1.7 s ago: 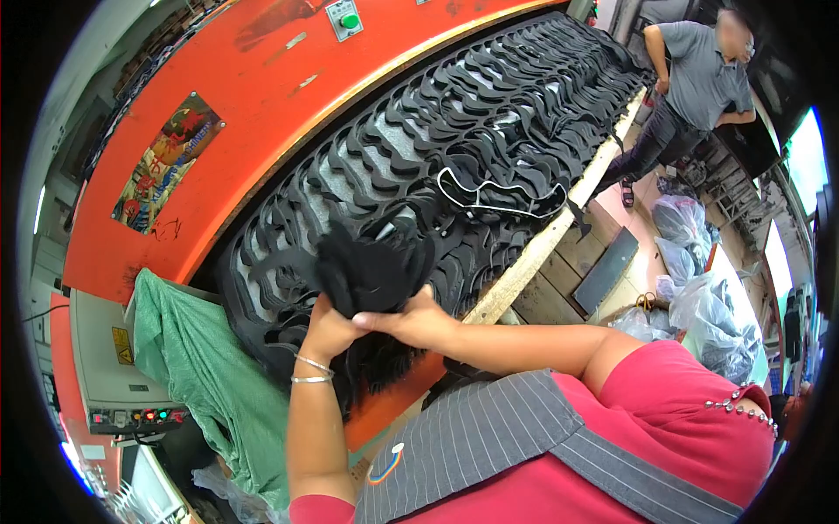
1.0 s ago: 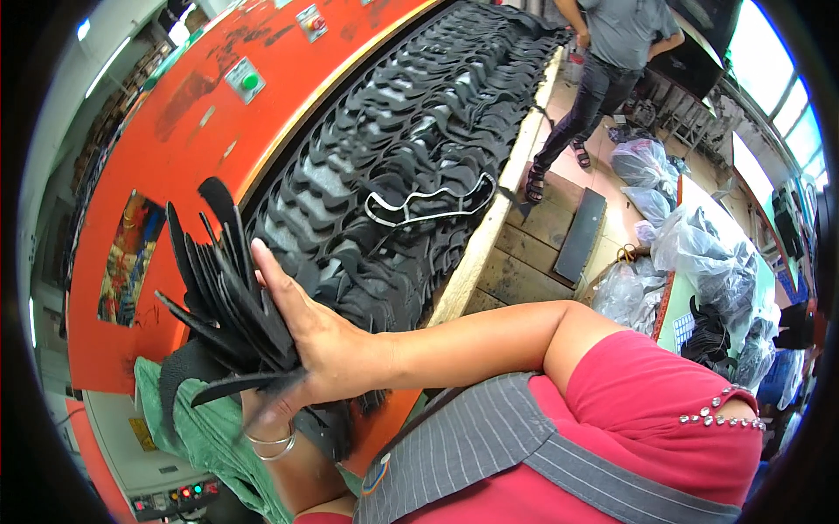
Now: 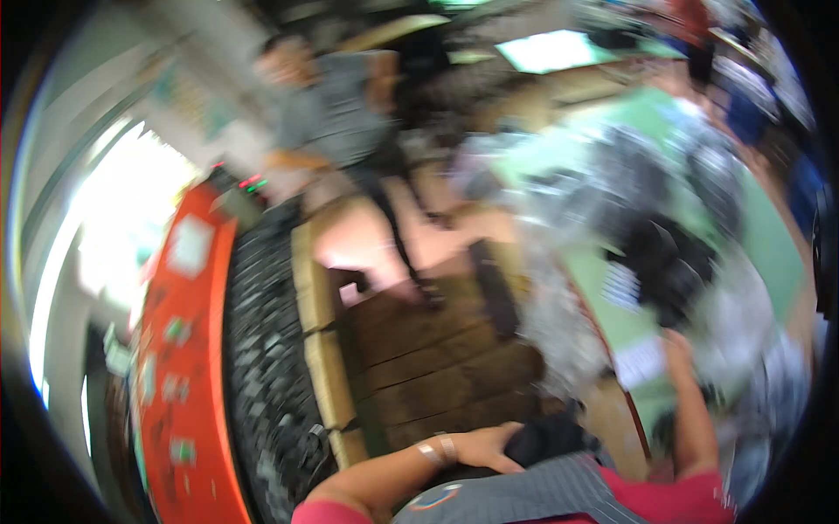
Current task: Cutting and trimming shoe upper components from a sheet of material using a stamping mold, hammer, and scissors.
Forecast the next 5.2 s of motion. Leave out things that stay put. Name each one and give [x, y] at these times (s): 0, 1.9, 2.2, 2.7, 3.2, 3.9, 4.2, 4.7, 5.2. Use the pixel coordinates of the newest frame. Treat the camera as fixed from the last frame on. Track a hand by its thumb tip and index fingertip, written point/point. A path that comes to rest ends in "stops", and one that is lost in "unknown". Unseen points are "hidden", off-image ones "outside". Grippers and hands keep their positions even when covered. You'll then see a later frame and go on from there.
bundle of black cut shoe pieces: [551, 439] [456, 453] [460, 470] [452, 444] [479, 354] hidden hidden hidden hidden
thin white tie string: hidden hidden [419, 448] [435, 464] [473, 354] hidden hidden hidden hidden
layered black sheet with wavy cutouts: [269, 373] [269, 373] [269, 373] [269, 373] [269, 373] [269, 373] [269, 373] [269, 373] [287, 445]
left hand: [519, 474]/[522, 435] [426, 490]/[431, 464] [434, 496]/[443, 459] [427, 453]/[435, 455] [477, 358]/[481, 344] [318, 425]/[293, 375] [271, 447]/[269, 432] outside [284, 509]/[293, 519]
right hand: [662, 342]/[664, 337] [486, 431]/[475, 441] [489, 417]/[438, 420] [449, 498]/[468, 487] [459, 387]/[463, 378] [663, 186]/[659, 191] [458, 171]/[461, 163] [248, 349]/[249, 344] [244, 343]/[252, 332]

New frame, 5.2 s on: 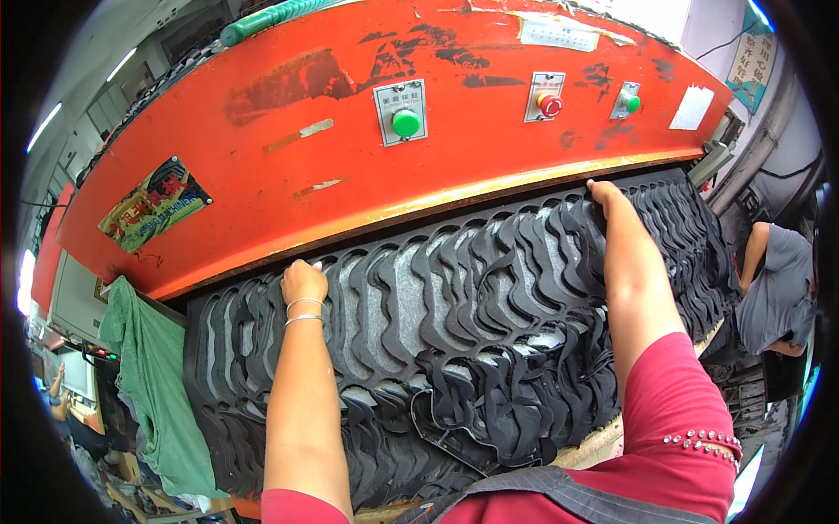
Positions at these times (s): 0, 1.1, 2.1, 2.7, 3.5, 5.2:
curved metal cutting die: [469, 443] [469, 443] hidden hidden hidden [485, 476]
layered black sheet with wavy cutouts: [459, 295] [490, 279] [561, 307] [578, 292] [568, 315] [454, 332]
left hand: [324, 260]/[306, 271] [310, 268]/[304, 274] [277, 363]/[285, 377] [452, 353]/[446, 322] [515, 327]/[509, 297] [250, 412]/[212, 387]
right hand: [587, 180]/[597, 189] [583, 195]/[590, 213] [684, 244]/[680, 248] [687, 197]/[695, 200] [715, 224]/[722, 229] [513, 477]/[514, 446]

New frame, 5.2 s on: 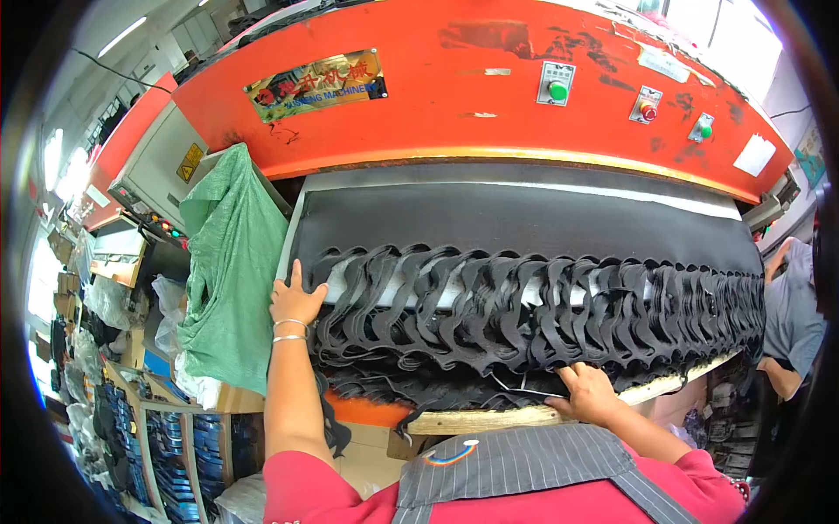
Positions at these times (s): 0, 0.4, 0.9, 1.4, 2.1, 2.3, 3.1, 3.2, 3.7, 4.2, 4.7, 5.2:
curved metal cutting die: [535, 385] [577, 390] [515, 247] [348, 214] [360, 218] [361, 216] [360, 218] [360, 217] [361, 216] [353, 216] stops
left hand: [326, 289]/[295, 259] [392, 283]/[367, 249] [322, 247]/[320, 239] [334, 253]/[329, 237] [319, 214]/[322, 199] [324, 212]/[327, 196] [320, 221]/[323, 204] [320, 220]/[322, 206] [320, 213]/[321, 200] [404, 402]/[414, 394] [427, 413]/[434, 403] [364, 335]/[371, 321]
right hand: [550, 403]/[560, 371] [613, 415]/[602, 378] [541, 280]/[538, 236] [368, 235]/[380, 206] [408, 248]/[410, 204] [410, 245]/[404, 212] [402, 248]/[405, 213] [403, 248]/[404, 212] [401, 245]/[403, 211] [445, 419]/[445, 416] [441, 412]/[452, 405] [433, 406]/[445, 400]

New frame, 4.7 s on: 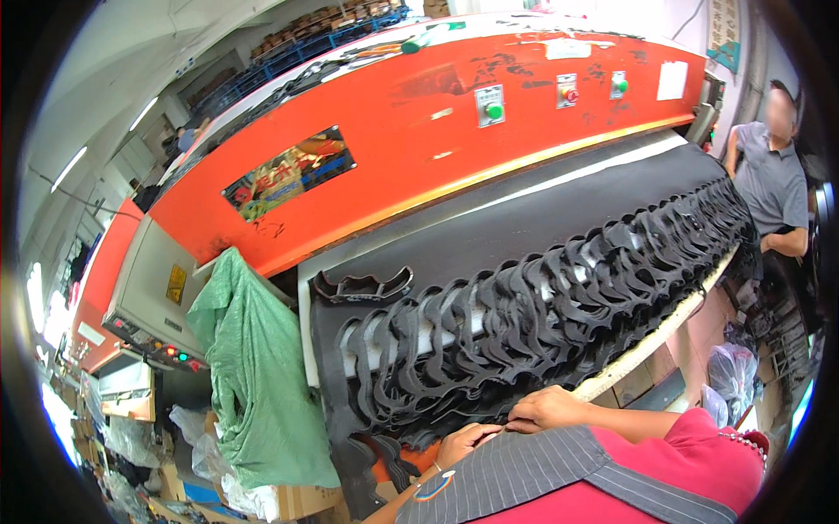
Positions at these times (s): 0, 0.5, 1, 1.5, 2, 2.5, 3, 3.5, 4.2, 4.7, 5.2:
left hand: [498, 438]/[500, 427] [412, 392]/[413, 377] [345, 323]/[340, 289] [364, 321]/[354, 289] [369, 300]/[361, 297] [382, 307]/[368, 297] [508, 403]/[503, 403] [507, 405]/[503, 405] [350, 321]/[336, 318] [338, 326]/[324, 323] [336, 321]/[323, 322]
right hand: [511, 430]/[517, 420] [501, 428]/[509, 419] [502, 424]/[514, 415] [510, 426]/[522, 417] [513, 423]/[525, 416] [512, 423]/[525, 415] [514, 416]/[526, 408] [513, 416]/[526, 408] [425, 312]/[423, 283] [394, 305]/[396, 279] [393, 300]/[396, 277]

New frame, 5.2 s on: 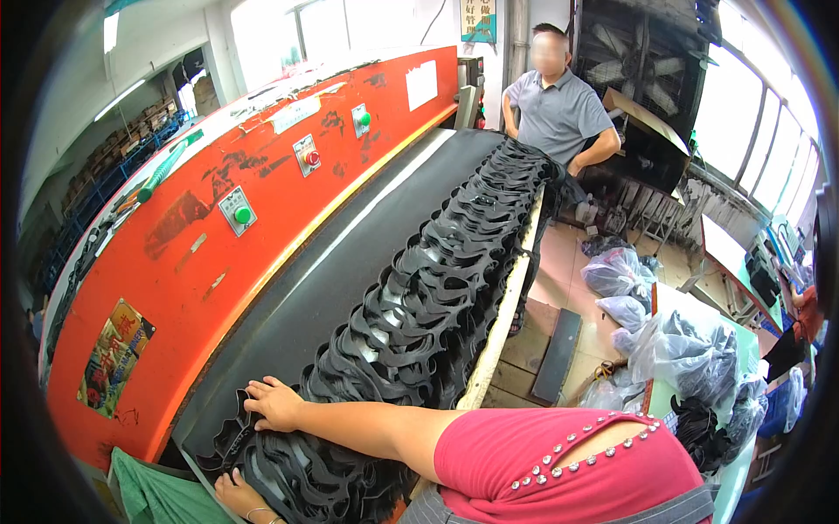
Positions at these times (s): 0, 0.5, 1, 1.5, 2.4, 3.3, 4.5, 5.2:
left hand: [234, 472]/[226, 478] [234, 472]/[226, 477] [231, 469]/[222, 474] [233, 474]/[222, 478] [217, 469]/[212, 462] [215, 463]/[197, 450] [435, 469]/[433, 462] [428, 458]/[426, 449]
right hand: [260, 431]/[249, 409] [321, 376]/[312, 352] [374, 346]/[376, 338] [375, 344]/[376, 339] [268, 426]/[246, 406] [271, 426]/[249, 393] [438, 474]/[431, 466] [425, 458]/[424, 446]

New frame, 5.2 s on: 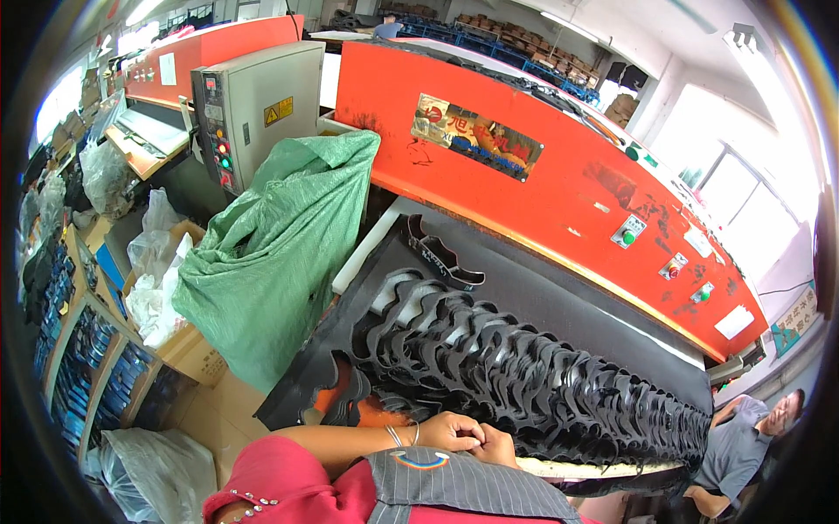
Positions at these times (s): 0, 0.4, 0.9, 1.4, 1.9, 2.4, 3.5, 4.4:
left hand: [475, 445]/[481, 441] [473, 444]/[479, 441] [442, 435]/[444, 432] [449, 432]/[454, 428] [387, 256]/[394, 248] [390, 257]/[394, 261] [452, 248]/[457, 255] [520, 390]/[529, 387]
right hand: [464, 442]/[474, 438] [464, 440]/[474, 437] [440, 437]/[445, 430] [444, 430]/[450, 426] [455, 439]/[459, 436] [454, 440]/[459, 437] stops

